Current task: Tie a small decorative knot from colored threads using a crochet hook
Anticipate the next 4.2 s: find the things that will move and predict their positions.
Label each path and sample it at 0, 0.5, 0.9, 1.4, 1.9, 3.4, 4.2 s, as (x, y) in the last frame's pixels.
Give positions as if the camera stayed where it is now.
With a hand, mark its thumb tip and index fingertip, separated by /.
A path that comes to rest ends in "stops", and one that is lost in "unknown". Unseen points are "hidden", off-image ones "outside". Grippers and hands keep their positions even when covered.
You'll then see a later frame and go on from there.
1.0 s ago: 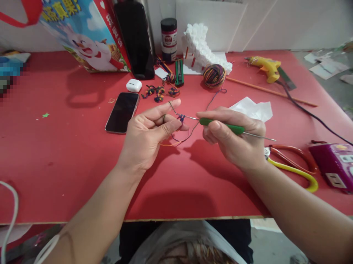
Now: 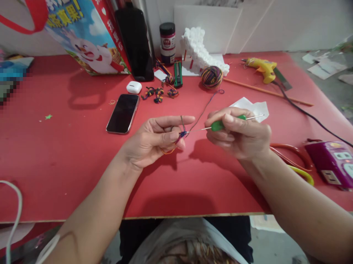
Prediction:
green-handled crochet hook: (229, 122) (204, 122) (222, 125) (222, 127) (210, 137) (225, 125) (209, 125)
multicolored thread knot with loose loops: (183, 134) (186, 125) (190, 136) (186, 134) (181, 127) (186, 137) (183, 122)
left hand: (190, 135)/(192, 120) (194, 129)/(192, 112) (194, 140)/(199, 120) (187, 135)/(192, 118) (191, 131)/(187, 114) (193, 139)/(198, 121) (190, 121)/(187, 110)
right hand: (221, 116)/(208, 124) (204, 111)/(194, 120) (211, 121)/(204, 130) (203, 123)/(201, 131) (192, 138)/(183, 132) (207, 123)/(204, 129) (200, 116)/(193, 122)

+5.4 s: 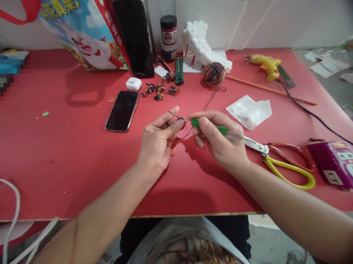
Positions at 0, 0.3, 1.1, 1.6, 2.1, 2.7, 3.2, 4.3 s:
green-handled crochet hook: (210, 127) (205, 130) (206, 133) (212, 130) (213, 129) (225, 126) (217, 119) (218, 114)
multicolored thread knot with loose loops: (182, 120) (182, 121) (185, 123) (177, 118) (176, 117) (173, 127) (183, 123) (187, 124)
left hand: (187, 120)/(179, 110) (188, 119)/(179, 113) (188, 121)/(183, 113) (181, 119)/(177, 107) (181, 118)/(175, 106) (180, 129)/(181, 115) (194, 128)/(187, 111) (191, 120)/(190, 119)
right hand: (198, 118)/(190, 120) (193, 122)/(186, 121) (191, 131)/(182, 124) (198, 128)/(188, 119) (199, 126)/(188, 119) (210, 123)/(198, 123) (208, 113)/(197, 114) (204, 111)/(194, 119)

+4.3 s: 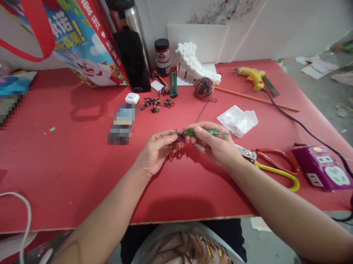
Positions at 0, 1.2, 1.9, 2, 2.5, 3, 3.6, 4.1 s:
green-handled crochet hook: (202, 133) (211, 132) (203, 127) stops
multicolored thread knot with loose loops: (180, 138) (171, 135) (165, 134) (167, 137) (178, 148) (183, 148) (185, 142) (187, 141)
left hand: (183, 135)/(183, 133) (178, 134)/(177, 139) (170, 128)/(167, 132) (172, 131)/(170, 137) (184, 141)/(185, 146) (190, 142)/(189, 150) (186, 136)/(185, 142) (194, 144)/(189, 132)
right hand: (193, 128)/(186, 133) (197, 127)/(190, 135) (213, 130)/(202, 117) (206, 125)/(197, 114) (183, 143)/(176, 138) (183, 138)/(186, 144) (185, 133)/(190, 138) (184, 132)/(191, 139)

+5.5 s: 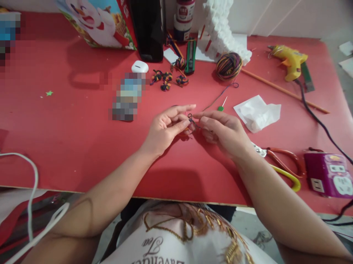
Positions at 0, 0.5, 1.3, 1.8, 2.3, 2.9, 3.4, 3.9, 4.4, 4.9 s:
multicolored thread knot with loose loops: (191, 122) (195, 127) (193, 125) (196, 128) (191, 126) (197, 130) (196, 130) (197, 132) (193, 127) (192, 127)
left hand: (194, 123)/(197, 108) (197, 130)/(204, 113) (196, 126)/(202, 110) (196, 130)/(206, 114) (194, 127)/(202, 108) (196, 131)/(211, 110) (197, 131)/(207, 110) (197, 132)/(208, 110) (193, 126)/(200, 107) (193, 126)/(201, 107)
right hand: (199, 119)/(195, 118) (196, 123)/(197, 126) (198, 118)/(195, 122) (197, 122)/(199, 127) (205, 117)/(204, 118) (194, 124)/(193, 126) (196, 126)/(199, 125) (200, 120)/(204, 122) (202, 125)/(204, 122) (201, 123)/(202, 127)

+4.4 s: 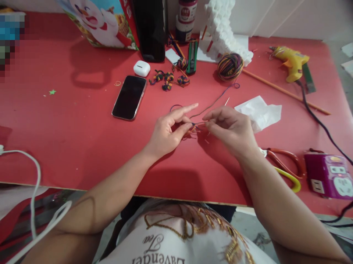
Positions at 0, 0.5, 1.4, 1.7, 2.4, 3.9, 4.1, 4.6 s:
multicolored thread knot with loose loops: (194, 127) (193, 126) (194, 130) (193, 126) (193, 125) (192, 121) (194, 121) (197, 118)
left hand: (194, 126)/(201, 106) (194, 125)/(202, 107) (197, 130)/(206, 112) (195, 127)/(203, 110) (197, 126)/(201, 111) (198, 121)/(196, 111) (199, 122)/(196, 109) (194, 118)/(193, 107)
right hand: (202, 125)/(205, 121) (202, 123)/(203, 127) (205, 118)/(203, 120) (207, 117)/(200, 108) (200, 124)/(195, 126) (191, 128)/(193, 125) (190, 127)/(197, 125) (200, 121)/(202, 126)

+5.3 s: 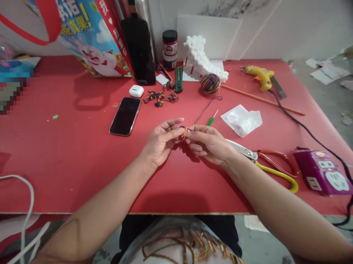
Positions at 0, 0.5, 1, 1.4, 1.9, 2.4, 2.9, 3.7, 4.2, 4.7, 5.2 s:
left hand: (187, 130)/(183, 121) (182, 129)/(181, 122) (181, 130)/(180, 122) (183, 132)/(187, 132) (184, 130)/(183, 129) (184, 131)/(183, 126) (189, 135)/(186, 136) (188, 135)/(186, 137) (189, 137)/(183, 136) (181, 126)/(175, 128) (183, 128)/(179, 129)
right hand: (184, 132)/(189, 138) (186, 133)/(188, 138) (185, 131)/(190, 140) (186, 131)/(191, 140) (188, 127)/(193, 134) (187, 134)/(187, 131) (184, 131)/(190, 134) (185, 133)/(189, 135) (188, 139)/(188, 139) (191, 129)/(191, 121) (184, 134)/(188, 136)

